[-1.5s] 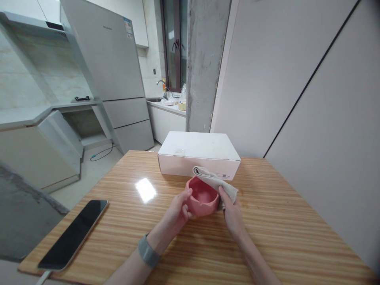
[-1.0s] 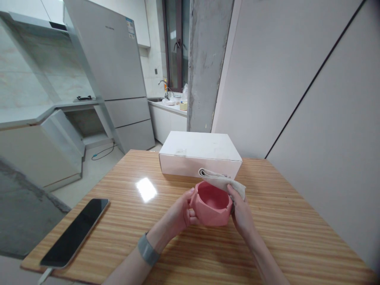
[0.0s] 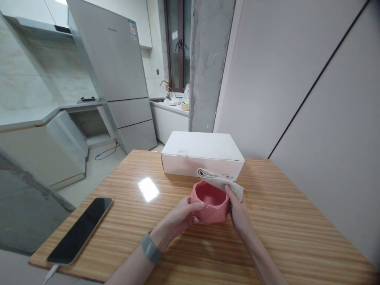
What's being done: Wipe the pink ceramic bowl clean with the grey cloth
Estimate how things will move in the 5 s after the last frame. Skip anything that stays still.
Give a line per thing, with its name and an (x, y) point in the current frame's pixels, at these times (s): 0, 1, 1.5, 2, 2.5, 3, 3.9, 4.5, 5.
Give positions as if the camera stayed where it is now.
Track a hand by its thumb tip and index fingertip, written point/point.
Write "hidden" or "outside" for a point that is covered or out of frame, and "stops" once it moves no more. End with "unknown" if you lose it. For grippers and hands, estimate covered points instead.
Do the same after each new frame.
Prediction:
pink ceramic bowl: (210, 203) (211, 200) (209, 205) (200, 193) (206, 207) (204, 207) (209, 209) (211, 203) (209, 201)
left hand: (206, 204)/(209, 199) (197, 189)/(207, 192) (197, 192)/(206, 193) (192, 186)/(199, 182) (195, 188)/(204, 192) (194, 191)/(201, 192) (196, 192)/(203, 197) (194, 188)/(203, 197) (197, 194)/(199, 197)
right hand: (225, 185)/(221, 181) (227, 183)/(223, 180) (225, 185)/(220, 182) (213, 192)/(211, 181) (229, 184)/(220, 184) unknown

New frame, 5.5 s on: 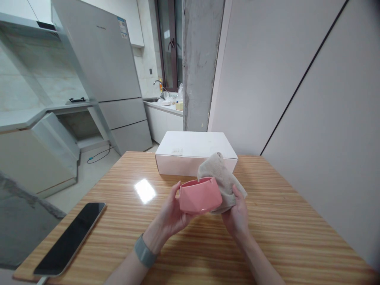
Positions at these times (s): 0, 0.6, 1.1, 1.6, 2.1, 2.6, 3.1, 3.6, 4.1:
pink ceramic bowl: (200, 196) (194, 189) (198, 191) (197, 194) (193, 192) (199, 193) (194, 191) (203, 190) (199, 191)
grey cloth: (224, 180) (217, 189) (223, 190) (219, 192) (220, 193) (221, 194) (223, 194) (225, 193) (221, 194)
left hand: (183, 182)/(198, 183) (183, 181)/(189, 178) (183, 183)/(194, 179) (185, 184)/(195, 183) (180, 183)/(190, 182) (185, 187)/(197, 182) (190, 190)/(184, 183) (188, 189)/(192, 181) (193, 194)/(192, 183)
right hand: (230, 183)/(220, 180) (219, 190)/(215, 186) (222, 188)/(218, 184) (220, 189)/(212, 185) unknown

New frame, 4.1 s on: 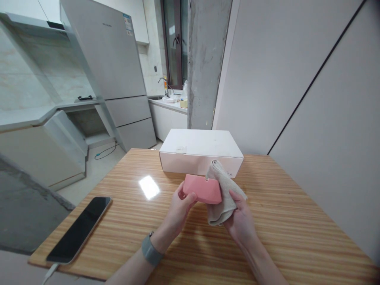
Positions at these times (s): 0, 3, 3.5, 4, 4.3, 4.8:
left hand: (197, 192)/(196, 181) (191, 186)/(190, 173) (193, 194)/(196, 177) (197, 191)/(189, 173) (188, 183)/(189, 173) (189, 190)/(190, 170)
right hand: (229, 188)/(219, 184) (229, 188)/(225, 185) (229, 191)/(222, 187) (225, 194)/(222, 193) (226, 194)/(223, 193) (232, 191)/(226, 187)

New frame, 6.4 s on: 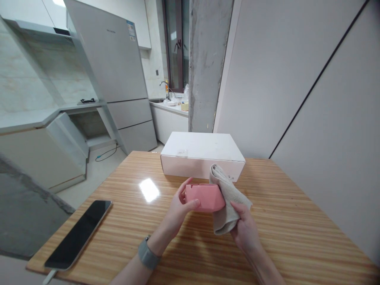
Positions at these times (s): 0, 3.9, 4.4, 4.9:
left hand: (199, 199)/(192, 179) (192, 189)/(195, 181) (197, 193)/(193, 180) (204, 201)/(189, 178)
right hand: (228, 201)/(225, 200) (221, 198)/(216, 203) unknown

